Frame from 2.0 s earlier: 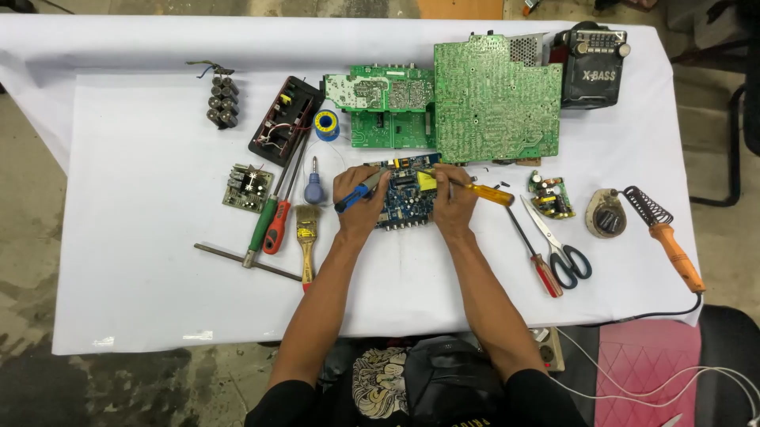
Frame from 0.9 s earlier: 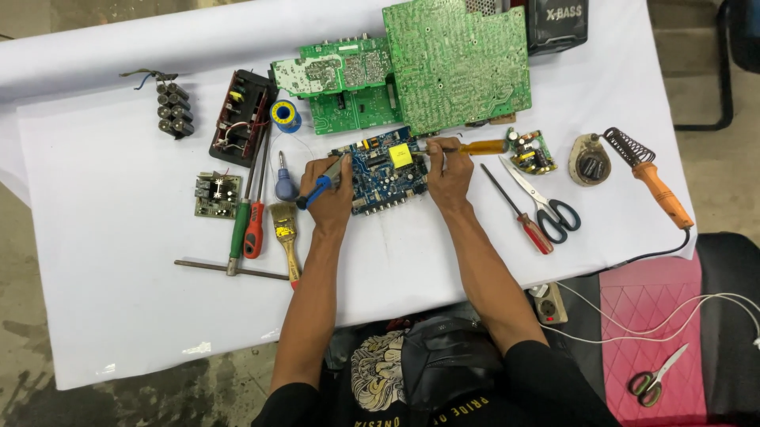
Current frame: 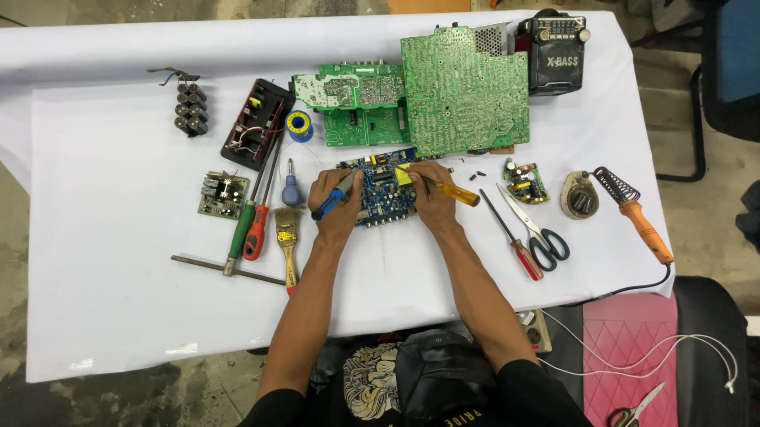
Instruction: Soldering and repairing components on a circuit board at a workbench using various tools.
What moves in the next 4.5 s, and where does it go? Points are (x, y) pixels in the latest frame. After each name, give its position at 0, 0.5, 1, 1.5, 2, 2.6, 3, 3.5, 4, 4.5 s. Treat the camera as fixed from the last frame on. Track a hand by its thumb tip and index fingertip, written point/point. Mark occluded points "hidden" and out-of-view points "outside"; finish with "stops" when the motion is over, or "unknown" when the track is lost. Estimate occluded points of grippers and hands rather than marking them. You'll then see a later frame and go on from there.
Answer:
blue and silver desoldering pump: (336, 195) (336, 194) (337, 199) (345, 198) (346, 194) (343, 193) (343, 197) (350, 204) (347, 204) (348, 226)
yellow-handled screwdriver: (441, 187) (451, 182) (451, 183) (440, 188) (442, 194) (449, 188) (444, 186) (436, 188) (464, 208) (455, 206)
left hand: (358, 171)/(351, 173) (359, 170)/(350, 173) (365, 174)/(358, 175) (372, 177)/(362, 176) (372, 177)/(364, 176) (368, 175)/(359, 180) (376, 188)/(364, 189) (383, 194)/(375, 193) (385, 196)/(376, 194) (379, 210)/(370, 208)
right hand: (411, 172)/(408, 171) (424, 166)/(418, 168) (421, 166)/(416, 169) (408, 173)/(406, 176) (408, 176)/(405, 176) (414, 176)/(409, 182) (412, 178)/(409, 183) (409, 180)/(406, 184) (430, 196)/(426, 200) (423, 198)/(419, 204)

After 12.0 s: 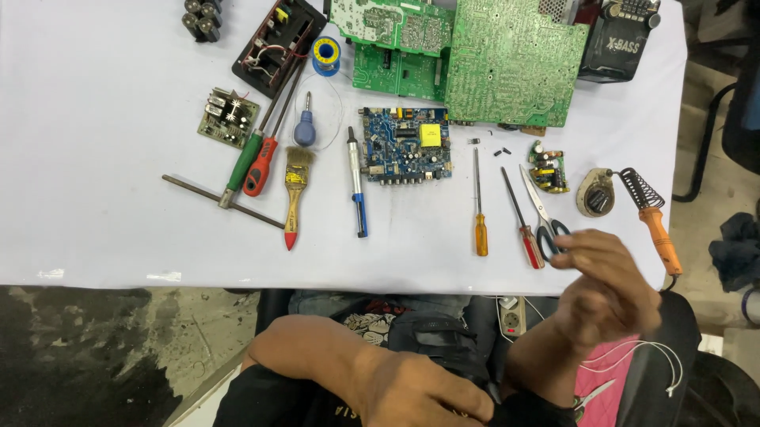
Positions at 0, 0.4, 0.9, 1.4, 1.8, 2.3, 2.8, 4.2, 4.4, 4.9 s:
blue and silver desoldering pump: (356, 184) (356, 184) (355, 180) (345, 194) (354, 191) (373, 154) (384, 157) (385, 173) stops
yellow-handled screwdriver: (479, 208) (479, 208) (481, 207) (493, 207) (521, 192) (484, 181) (465, 169) (477, 197) (485, 193) (484, 192)
right hand: (587, 297)/(578, 261) (479, 223)/(487, 207) (471, 229)/(489, 211) (497, 222)/(509, 207) (521, 204)/(528, 197) (483, 174)/(488, 173) (438, 166)/(442, 162) (431, 169)/(431, 168) (435, 168)/(434, 167) (437, 168)/(434, 166)

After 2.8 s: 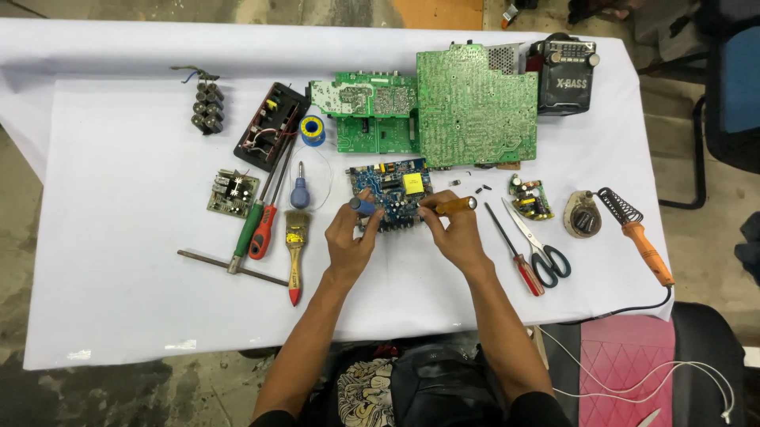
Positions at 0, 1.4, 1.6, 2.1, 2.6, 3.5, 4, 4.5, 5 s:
blue and silver desoldering pump: (366, 209) (371, 222) (372, 220) (370, 221) (370, 221) stops
yellow-handled screwdriver: (442, 209) (461, 232) (467, 228) (465, 227) (459, 230) (464, 230) (465, 228) (460, 230) (446, 216)
left hand: (380, 208)/(370, 194) (382, 216)/(374, 208) (384, 215)/(377, 207) (384, 215)/(377, 207) (386, 217)/(377, 209) (384, 214)/(379, 206) (381, 214)/(377, 208) (383, 215)/(379, 210) (379, 206)/(376, 201)
right hand: (421, 209)/(425, 205) (418, 212)/(418, 212) (421, 211)/(420, 210) (423, 210)/(421, 209) (415, 215)/(414, 216) (427, 205)/(422, 207) (425, 208)/(422, 209) (425, 207)/(423, 209) (411, 196)/(409, 198)

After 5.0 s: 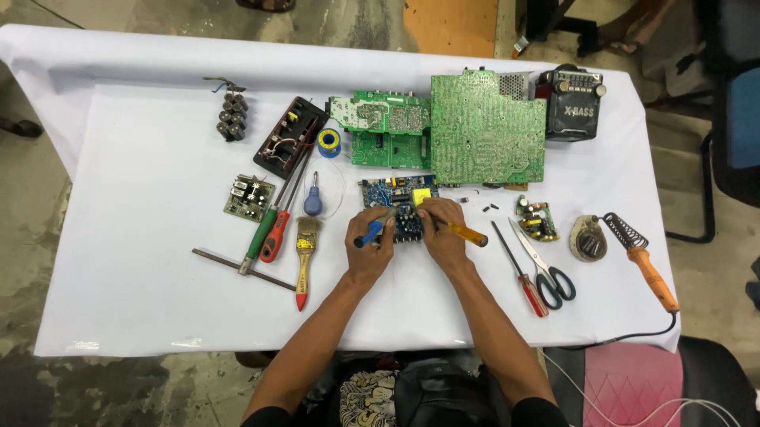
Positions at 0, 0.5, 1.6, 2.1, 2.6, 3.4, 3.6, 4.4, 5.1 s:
blue and silver desoldering pump: (375, 229) (391, 225) (393, 230) (391, 226) (387, 229) (382, 225) stops
yellow-handled screwdriver: (454, 229) (466, 219) (454, 229) (456, 227) (463, 227) (459, 221) stops
left hand: (390, 217)/(387, 211) (406, 219)/(401, 212) (407, 221)/(402, 214) (407, 220)/(401, 213) stops

